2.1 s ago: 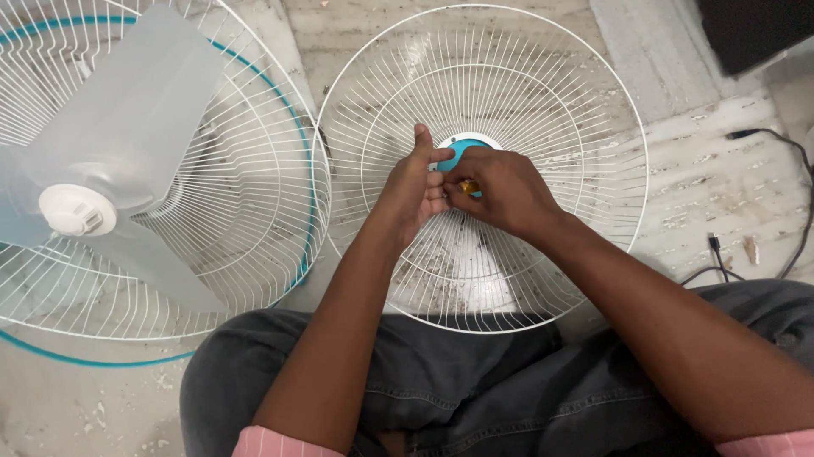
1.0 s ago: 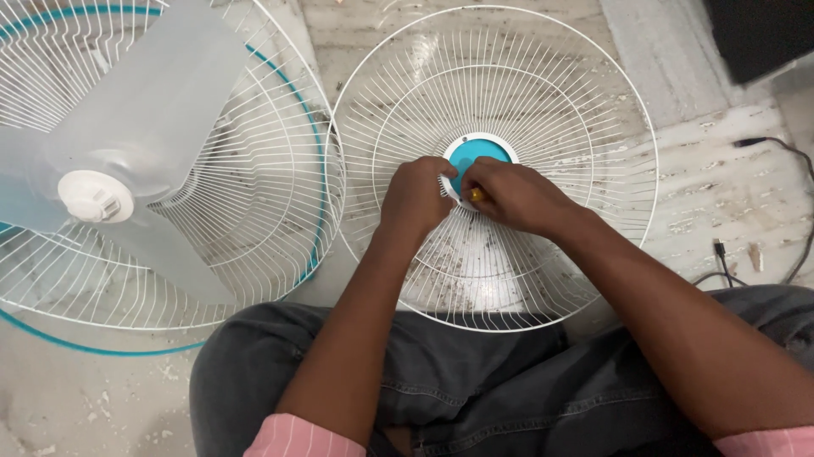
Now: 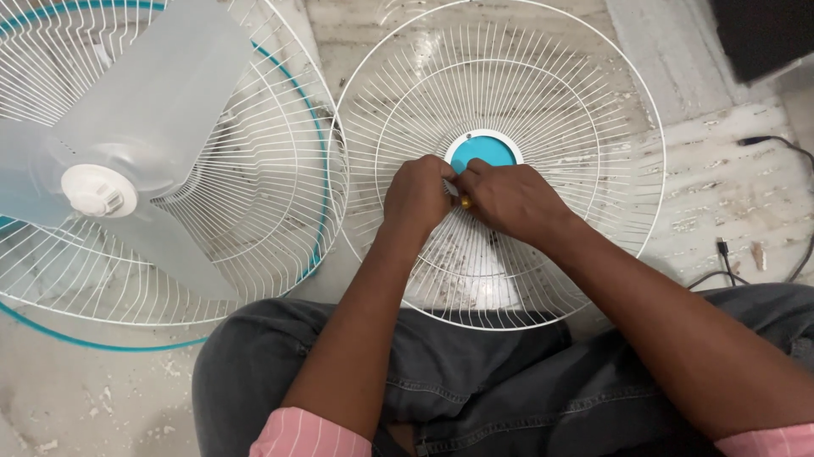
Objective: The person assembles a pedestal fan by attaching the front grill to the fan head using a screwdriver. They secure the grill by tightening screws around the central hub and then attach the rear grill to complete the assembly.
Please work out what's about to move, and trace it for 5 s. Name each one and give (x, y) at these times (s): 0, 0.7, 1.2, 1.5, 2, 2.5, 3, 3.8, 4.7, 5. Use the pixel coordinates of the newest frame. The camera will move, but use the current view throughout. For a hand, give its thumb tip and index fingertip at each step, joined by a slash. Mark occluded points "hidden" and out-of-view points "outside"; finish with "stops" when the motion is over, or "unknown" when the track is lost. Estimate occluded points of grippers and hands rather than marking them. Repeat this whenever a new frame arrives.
yellow-handled screwdriver: (466, 202) (473, 195) (472, 196) (481, 181) (484, 182) (482, 180) (477, 194) (487, 185) (487, 164) (485, 165)
right hand: (469, 197)/(469, 184) (470, 207)/(473, 193) (472, 210)/(473, 199) (484, 195)/(475, 185) (490, 193)/(482, 184) (478, 195)/(478, 186) (471, 209)/(472, 200) (477, 202)/(484, 193) (487, 170)/(486, 158) (485, 174)/(483, 161)

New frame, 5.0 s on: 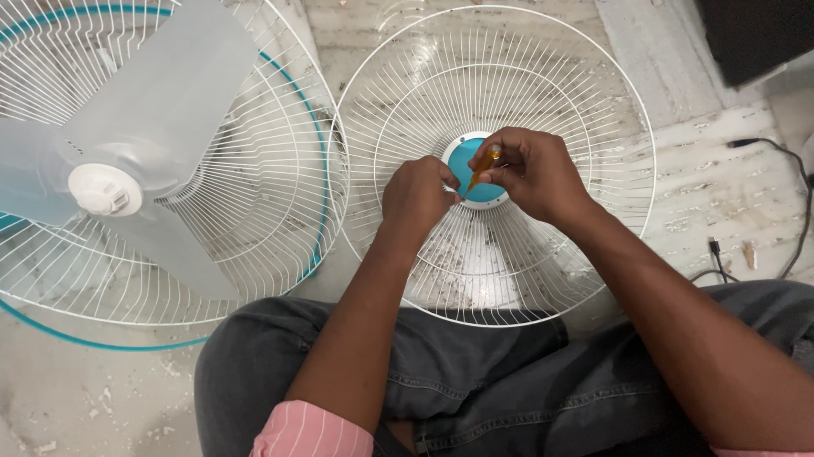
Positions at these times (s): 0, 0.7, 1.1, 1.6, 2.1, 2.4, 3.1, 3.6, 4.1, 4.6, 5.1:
yellow-handled screwdriver: (482, 168) (482, 174) (480, 179) (478, 181) (487, 182) (485, 188) (483, 182) (483, 181) (506, 137) (502, 112) (493, 119)
left hand: (459, 203)/(456, 187) (455, 205)/(455, 189) (473, 213)/(462, 185) (471, 195)/(473, 175) (479, 199)/(478, 189) (474, 202)/(481, 185) (444, 222)/(456, 192) (446, 218)/(452, 194) (438, 136)/(448, 149) (467, 196)/(452, 139) (468, 200)/(457, 141)
right hand: (482, 176)/(480, 164) (468, 188)/(479, 174) (464, 178)/(497, 184) (486, 187)/(473, 175) (470, 192)/(512, 186) (492, 199)/(483, 188) (473, 190)/(486, 183) (468, 186)/(494, 187) (534, 122)/(535, 119) (511, 104)/(510, 88) (499, 116)/(501, 96)

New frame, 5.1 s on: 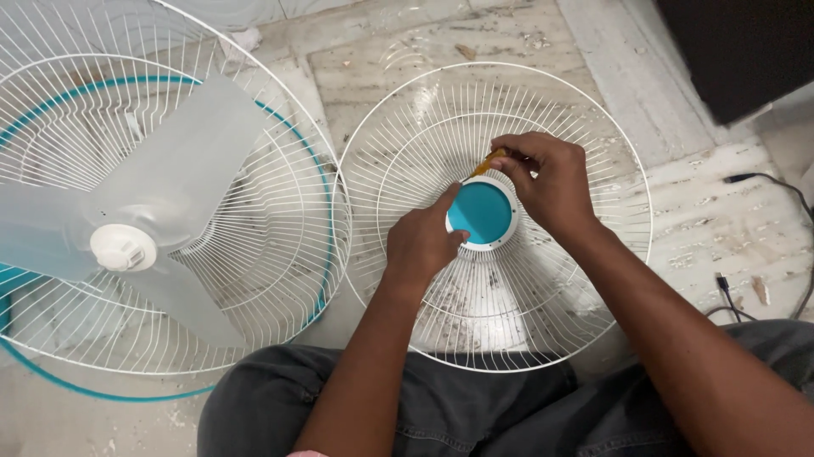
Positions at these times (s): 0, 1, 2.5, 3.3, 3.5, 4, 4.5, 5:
left hand: (468, 238)/(455, 182) (468, 239)/(456, 183) (465, 239)/(455, 185) (469, 243)/(458, 188) (469, 240)/(458, 186) (471, 241)/(453, 185) (471, 240)/(454, 185) (446, 182)/(453, 191)
right hand: (492, 161)/(494, 143) (480, 174)/(483, 151) (495, 167)/(479, 145) (479, 173)/(485, 157) (491, 183)/(479, 165) (488, 176)/(480, 160) (473, 175)/(488, 179) (492, 150)/(500, 148)

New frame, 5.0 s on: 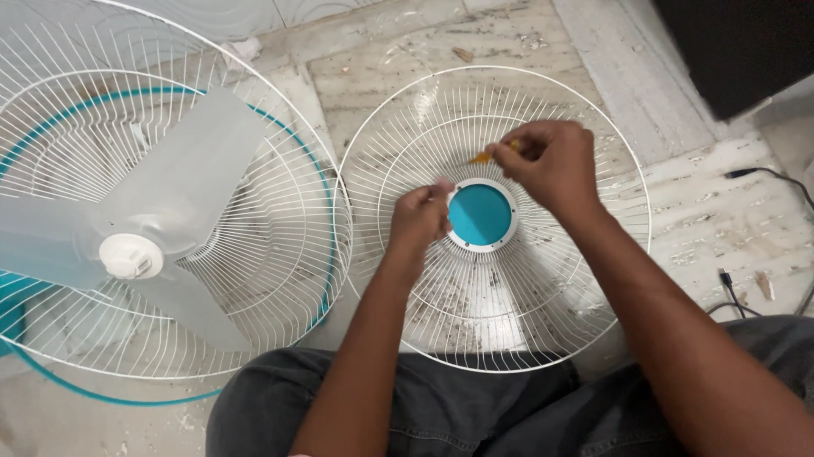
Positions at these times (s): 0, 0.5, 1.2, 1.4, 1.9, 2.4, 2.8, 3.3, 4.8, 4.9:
yellow-handled screwdriver: (490, 155) (490, 180) (513, 175) (544, 174) (549, 196) (524, 215) (518, 223) (516, 223) (536, 190) (542, 192)
left hand: (447, 184)/(455, 193) (388, 168)/(440, 180) (484, 200)/(464, 188) (494, 267)/(477, 193) (460, 259)/(486, 218) (488, 266)/(503, 230) stops
right hand: (492, 152)/(500, 150) (465, 195)/(467, 192) (487, 195)/(491, 190) (529, 201)/(528, 191) (544, 218)/(538, 207) (521, 231)/(524, 221) (523, 238)/(522, 228) (527, 235)/(529, 230) (523, 200)/(521, 192) (530, 197)/(526, 187)

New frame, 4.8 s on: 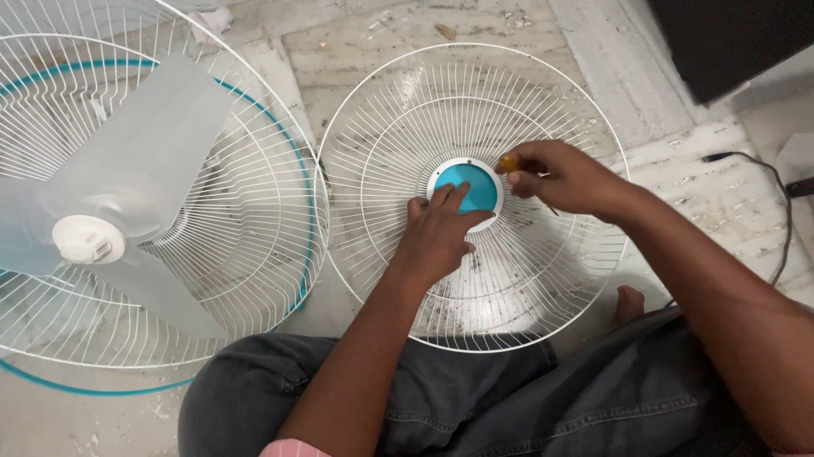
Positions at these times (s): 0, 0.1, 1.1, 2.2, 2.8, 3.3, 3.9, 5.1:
yellow-handled screwdriver: (519, 174) (525, 175) (514, 184) (516, 190) (515, 189) (514, 190) (515, 193) (525, 198)
right hand: (506, 184)/(504, 176) (513, 181)/(509, 170) (520, 184)/(509, 177) (523, 187)/(508, 183) (526, 188)/(510, 183) (517, 201)/(521, 190) (499, 205)/(536, 207) (510, 205)/(545, 213)

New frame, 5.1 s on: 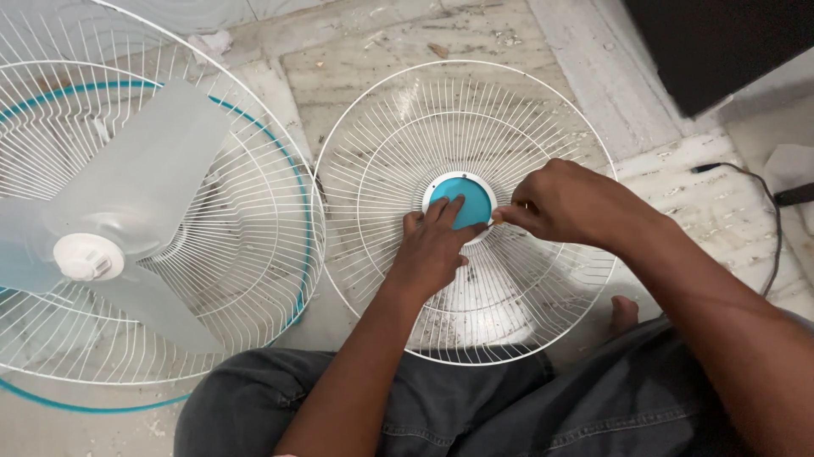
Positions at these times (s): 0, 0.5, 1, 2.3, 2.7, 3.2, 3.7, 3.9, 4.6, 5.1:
yellow-handled screwdriver: (515, 209) (502, 216) (504, 213) (506, 212) (504, 215) (502, 208) (501, 207) (501, 209) (513, 162) (533, 166)
left hand: (465, 263)/(484, 228) (477, 233)/(488, 217) (509, 217)/(498, 205) (501, 219)/(495, 207) (484, 260)/(483, 203) (483, 261)/(481, 205) (485, 260)/(482, 205) (483, 261)/(479, 207) (464, 245)/(439, 178) (441, 229)/(439, 169)
right hand: (500, 217)/(535, 223) (486, 203)/(548, 223) (482, 206)/(544, 224) (507, 219)/(499, 212) (508, 216)/(504, 209) (496, 217)/(508, 209) (502, 214)/(501, 199) (503, 210)/(504, 201) (527, 153)/(530, 150) (538, 132)/(543, 144)

